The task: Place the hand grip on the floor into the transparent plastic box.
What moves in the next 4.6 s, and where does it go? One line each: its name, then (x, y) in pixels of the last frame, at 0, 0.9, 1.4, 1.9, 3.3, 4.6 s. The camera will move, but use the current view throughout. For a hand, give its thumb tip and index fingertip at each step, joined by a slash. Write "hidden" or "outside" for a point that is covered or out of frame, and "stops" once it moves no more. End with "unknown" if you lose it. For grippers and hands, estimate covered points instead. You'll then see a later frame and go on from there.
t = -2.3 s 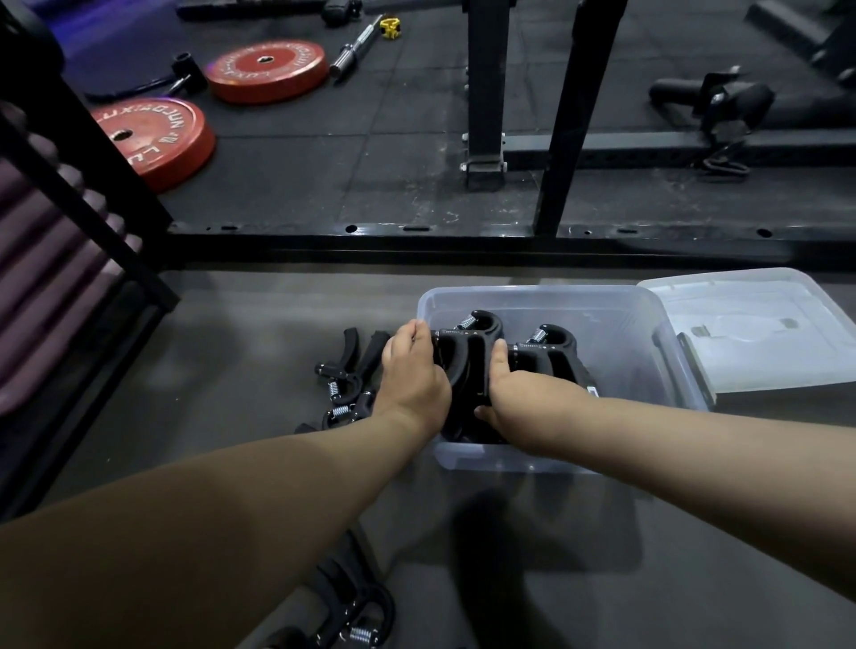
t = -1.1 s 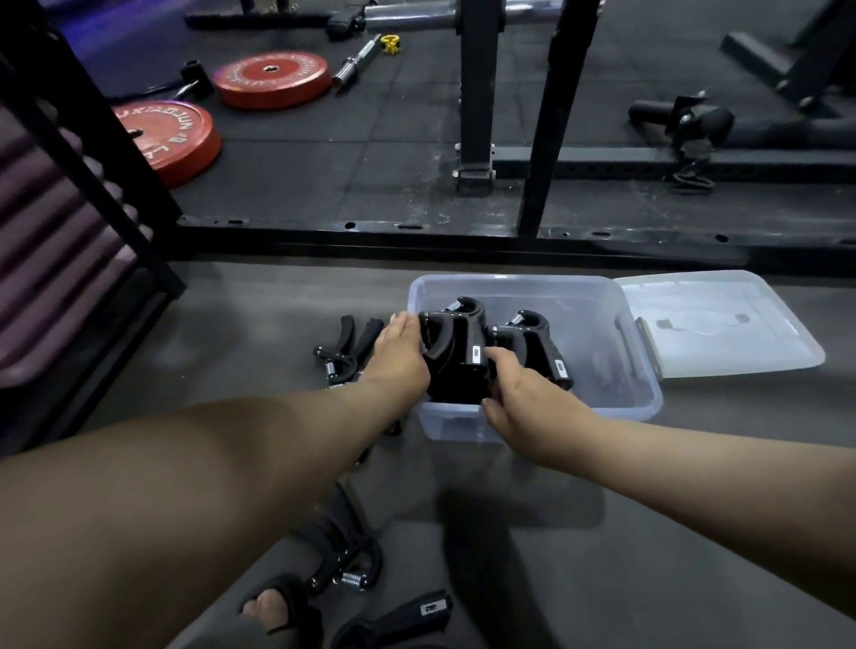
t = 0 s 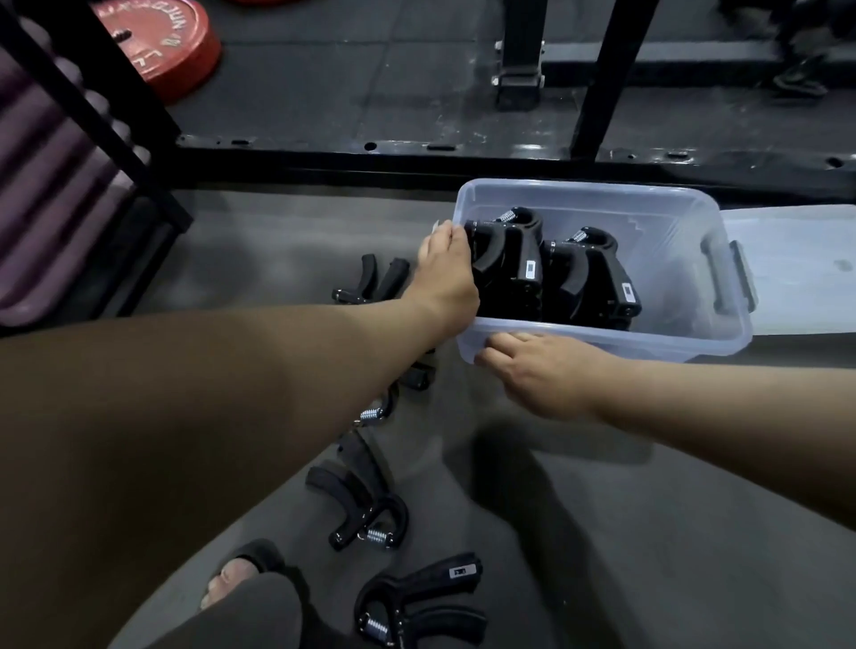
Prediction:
black hand grip strengthener: (419, 602) (419, 602) (419, 602) (411, 632) (499, 472) (564, 355)
left hand: (450, 278)/(454, 225) (428, 264)/(434, 206) (430, 263)/(434, 211) (435, 305)/(441, 267) (456, 355)/(424, 307) (412, 359)/(410, 290)
right hand: (504, 376)/(478, 352) (470, 478)/(452, 426) (473, 548)/(448, 522) (465, 609)/(412, 581) (559, 503)/(506, 448) (577, 353)/(584, 359)

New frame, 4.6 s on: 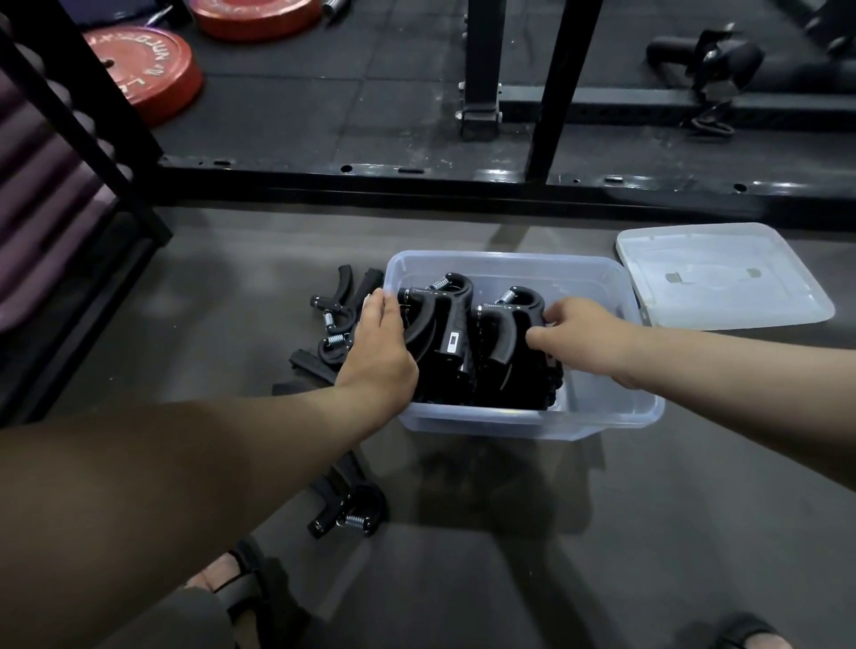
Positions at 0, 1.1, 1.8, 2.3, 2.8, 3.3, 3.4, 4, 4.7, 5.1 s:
black hand grip strengthener: (518, 335) (513, 327) (504, 320) (506, 312) (497, 274) (507, 275) stops
black hand grip strengthener: (348, 498) (348, 498) (348, 498) (348, 498) (348, 498) (348, 498) (348, 498) (373, 491) (563, 317) (598, 273)
left hand: (388, 347)/(385, 286) (384, 352)/(382, 286) (383, 351)/(385, 283) (386, 344)/(387, 280) (386, 307)/(388, 249) (390, 305)/(389, 252) (390, 304)/(386, 251) (387, 306)/(386, 247) (392, 302)/(391, 247) (394, 298)/(403, 255)
right hand: (530, 335)/(536, 341) (511, 362)/(531, 313) (499, 333)/(505, 293) (506, 404)/(491, 356) (505, 306)/(504, 271) (408, 461)/(378, 444) (376, 497)/(331, 487) (407, 468)/(408, 470) (529, 274)/(567, 322) (585, 256)/(596, 262)

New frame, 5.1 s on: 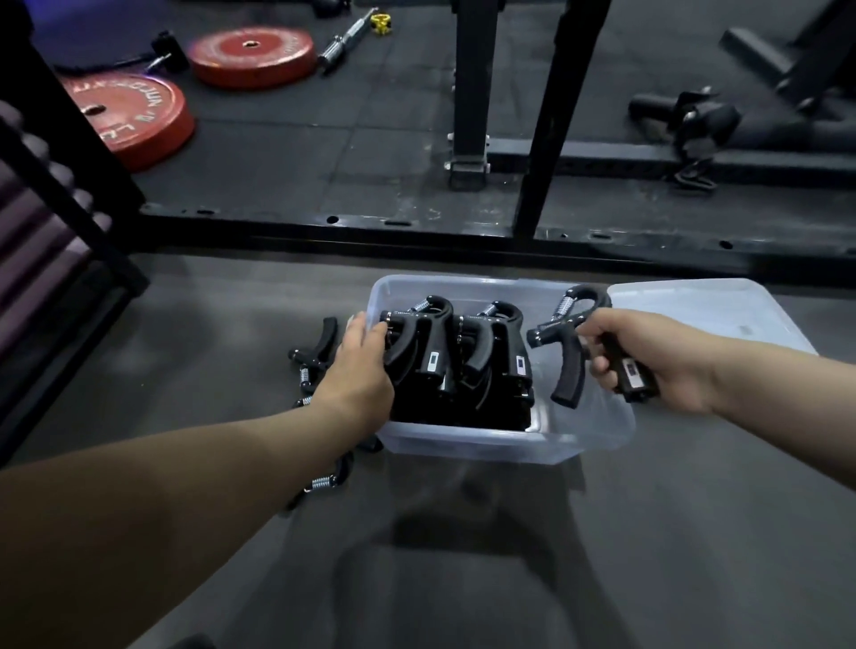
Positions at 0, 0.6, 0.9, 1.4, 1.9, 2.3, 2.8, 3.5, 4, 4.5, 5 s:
black hand grip strengthener: (588, 345) (583, 342) (564, 328) (572, 292) (553, 363) (533, 392) (533, 395) (539, 395) (535, 403) hidden hidden
left hand: (373, 369)/(385, 320) (373, 366)/(388, 328) (372, 365)/(386, 327) (384, 362)/(400, 355) (415, 356)/(401, 362) (414, 365)/(398, 370) (417, 371)/(400, 376) (419, 376)/(400, 375) (407, 370)/(396, 370) (368, 352)/(380, 339) (376, 329)/(380, 297)
right hand: (575, 334)/(587, 342) (573, 314)/(567, 339) (566, 341)/(558, 344) (583, 305)/(568, 301) (569, 373)/(565, 376) (537, 412)/(524, 413) (545, 412)/(524, 410) (535, 375)/(522, 380) (537, 370)/(523, 380) (480, 403)/(464, 392) (367, 495)/(341, 467)

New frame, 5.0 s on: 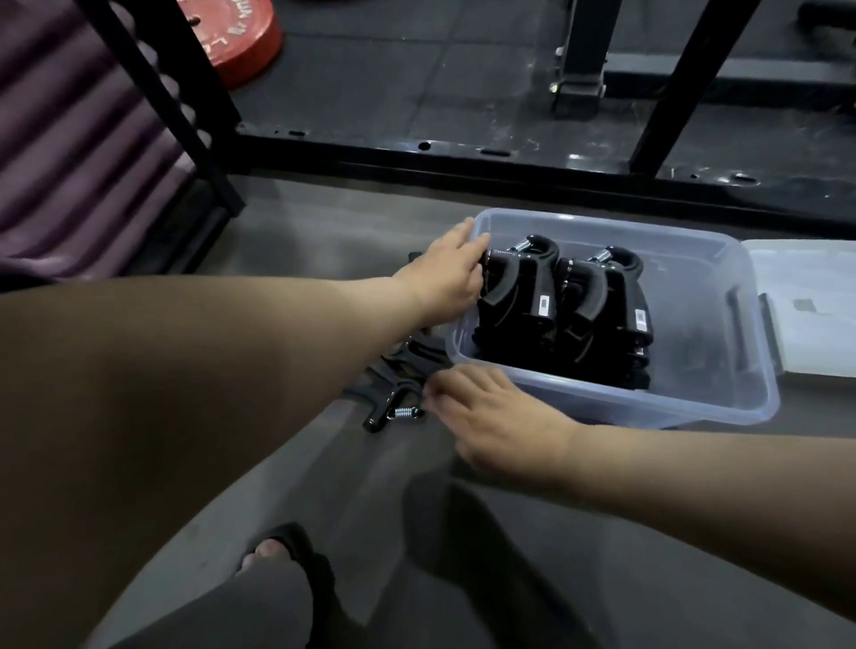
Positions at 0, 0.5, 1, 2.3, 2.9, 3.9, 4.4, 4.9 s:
black hand grip strengthener: (388, 397) (390, 397) (403, 427) (643, 381) (685, 318) (653, 343) (649, 349) (660, 326)
right hand: (460, 432)/(433, 401) (418, 435)/(403, 402) (429, 465)/(415, 458) (658, 353)/(605, 385) (678, 317)/(668, 327) (633, 368)/(632, 379) (645, 351)/(640, 354) (641, 322)/(644, 303)

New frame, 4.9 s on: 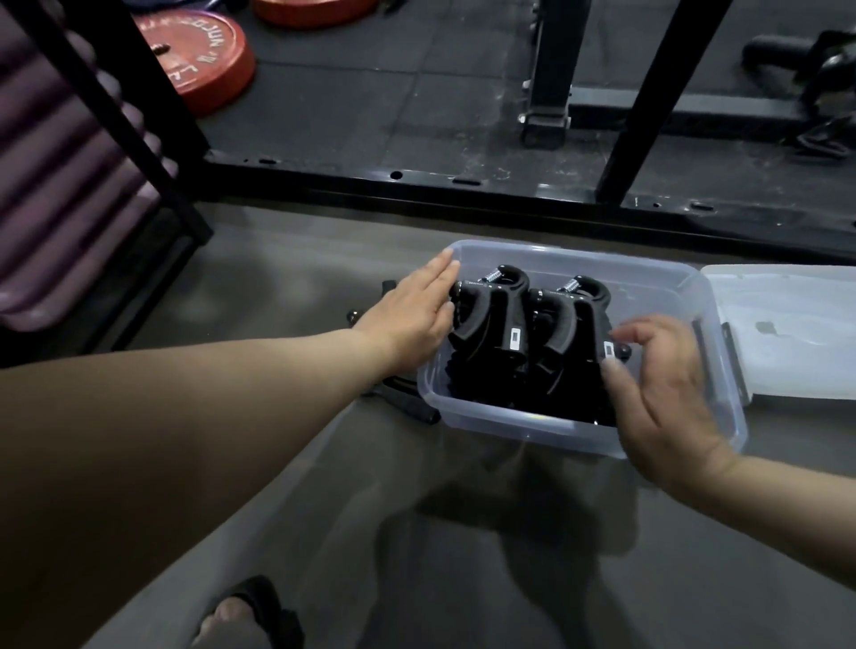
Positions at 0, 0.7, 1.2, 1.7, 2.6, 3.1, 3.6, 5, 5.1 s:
black hand grip strengthener: (403, 396) (403, 396) (406, 377) (390, 423) (524, 532) (734, 283) (658, 291) (671, 293) (663, 304)
left hand: (449, 301)/(454, 256) (452, 277)/(462, 234) (465, 270)/(468, 238) (478, 276)/(483, 250) (484, 289)/(490, 260) stops
right hand: (611, 358)/(614, 338) (479, 497)/(461, 478) (396, 435)/(390, 405) (411, 431)/(403, 398) (561, 554)/(547, 532) (736, 299)/(736, 319) (641, 316)/(653, 328) (667, 306)/(663, 328) (653, 309)/(646, 331)

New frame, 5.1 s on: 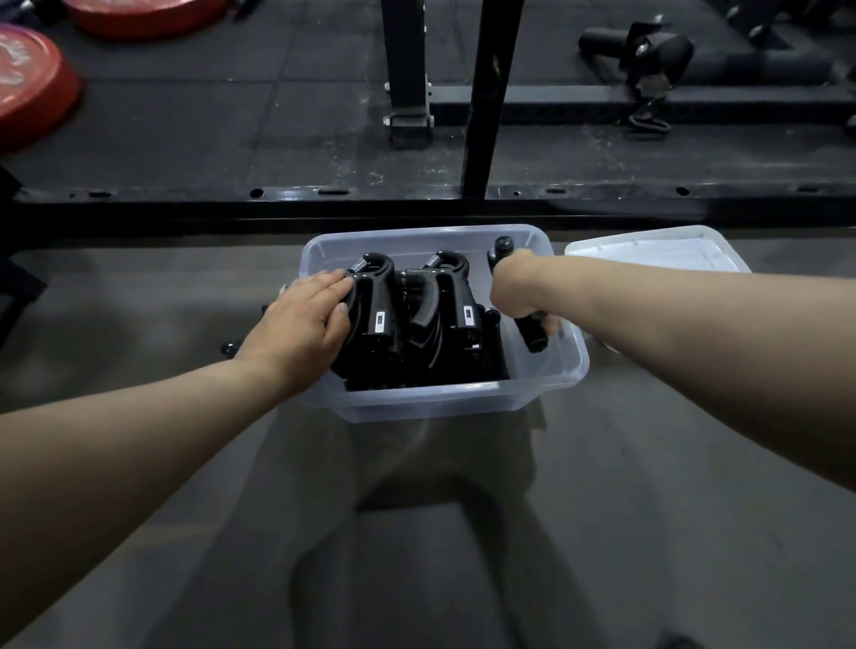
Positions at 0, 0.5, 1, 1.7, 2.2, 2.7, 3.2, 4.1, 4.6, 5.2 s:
black hand grip strengthener: (516, 292) (513, 315) (508, 333) (506, 345) (504, 345) (496, 351) hidden hidden hidden hidden
black hand grip strengthener: (235, 345) (235, 345) (235, 345) (235, 345) (235, 345) (235, 345) (235, 345) (235, 345) (271, 336) (267, 346)
left hand: (341, 305)/(348, 278) (343, 306)/(347, 280) (343, 306)/(347, 281) (342, 306)/(348, 281) (336, 299)/(343, 270) (339, 309)/(338, 278) (306, 326)/(315, 275) (269, 321)/(261, 293) (278, 357)/(263, 330) (283, 368)/(259, 334)
right hand: (510, 298)/(509, 319) (498, 329)/(508, 312) (505, 369)/(507, 373) (514, 316)/(504, 322) (492, 325)/(497, 316) (466, 279)/(461, 294) (424, 293)/(441, 279) (365, 304)/(373, 270) stops

